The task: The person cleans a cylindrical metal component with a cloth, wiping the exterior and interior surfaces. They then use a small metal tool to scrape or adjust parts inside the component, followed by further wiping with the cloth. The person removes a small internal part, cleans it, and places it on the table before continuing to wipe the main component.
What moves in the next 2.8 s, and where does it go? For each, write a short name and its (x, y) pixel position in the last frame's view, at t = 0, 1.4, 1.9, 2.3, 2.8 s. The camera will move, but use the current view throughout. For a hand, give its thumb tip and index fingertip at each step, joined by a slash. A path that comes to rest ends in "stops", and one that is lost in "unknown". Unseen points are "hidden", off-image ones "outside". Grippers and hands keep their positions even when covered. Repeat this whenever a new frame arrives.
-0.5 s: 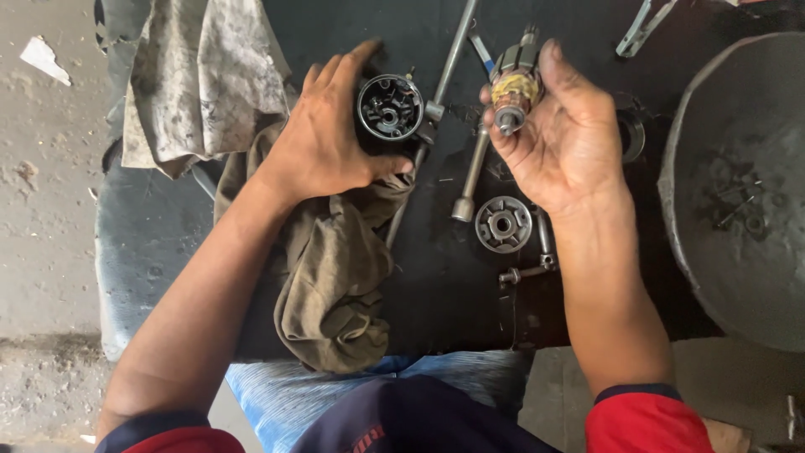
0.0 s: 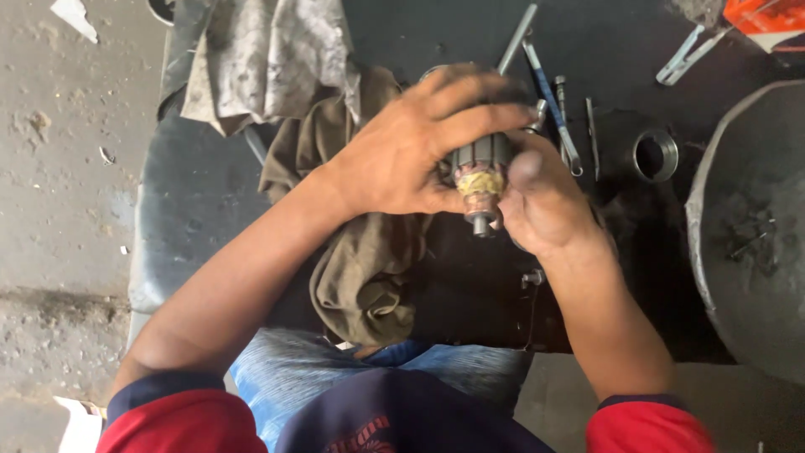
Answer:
motor armature with copper windings: (479, 174) (472, 166) (445, 174) (462, 149) (456, 122)
olive-brown cloth: (361, 252) (403, 250) (391, 257) (411, 249) (436, 239)
left hand: (495, 211)/(524, 115) (495, 176)/(433, 135) (422, 207)/(424, 170) (469, 160)/(446, 105) (471, 115)/(430, 85)
right hand: (542, 147)/(473, 149) (512, 195)/(534, 181) (479, 195)/(502, 194) (522, 148)/(530, 152) (574, 145)/(555, 160)

